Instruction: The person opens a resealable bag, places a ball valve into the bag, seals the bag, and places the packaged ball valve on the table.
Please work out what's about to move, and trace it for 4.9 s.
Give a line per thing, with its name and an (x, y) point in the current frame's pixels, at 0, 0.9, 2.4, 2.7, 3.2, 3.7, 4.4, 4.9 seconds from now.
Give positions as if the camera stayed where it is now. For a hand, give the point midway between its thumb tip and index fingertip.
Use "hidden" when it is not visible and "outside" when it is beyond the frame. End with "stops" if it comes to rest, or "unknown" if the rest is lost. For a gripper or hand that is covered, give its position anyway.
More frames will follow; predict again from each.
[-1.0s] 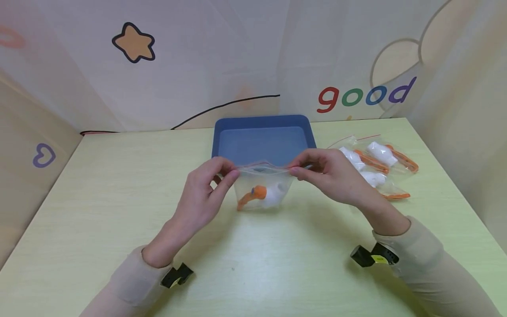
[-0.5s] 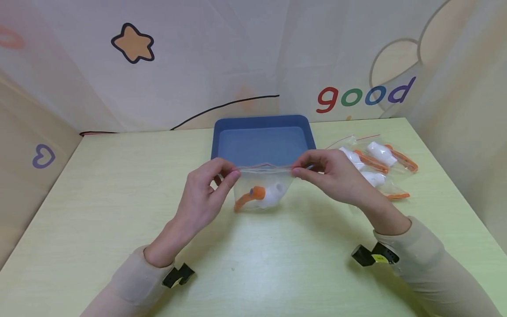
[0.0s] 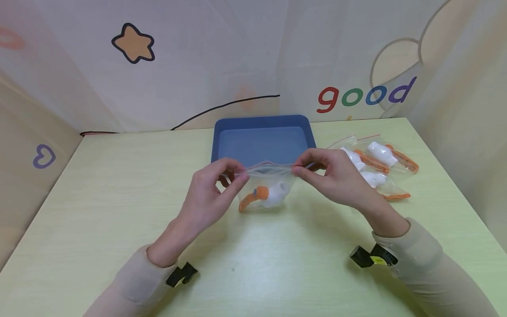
white and orange ball valve in clear resealable bag: (265, 191) (263, 193) (265, 200) (270, 199) (269, 202) stops
left hand: (250, 175) (253, 175) (265, 182) (265, 183) (269, 186) stops
right hand: (293, 172) (288, 174) (283, 181) (282, 180) (280, 183) stops

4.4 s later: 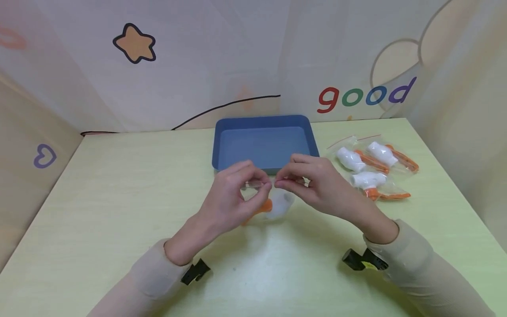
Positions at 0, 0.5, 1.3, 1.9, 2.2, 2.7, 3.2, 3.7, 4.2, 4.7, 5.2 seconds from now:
white and orange ball valve in clear resealable bag: (272, 203) (268, 203) (266, 200) (260, 190) (259, 189) (264, 188) (283, 187) (320, 210) (361, 226) (377, 227) (379, 218)
left hand: (271, 184) (271, 184) (267, 186) (261, 173) (259, 167) (263, 166) (262, 168) (260, 176) (259, 181) (256, 182) (257, 186)
right hand: (279, 184) (280, 184) (279, 182) (276, 173) (265, 183) (263, 182) (280, 188) (315, 205) (354, 220) (371, 217) (371, 210)

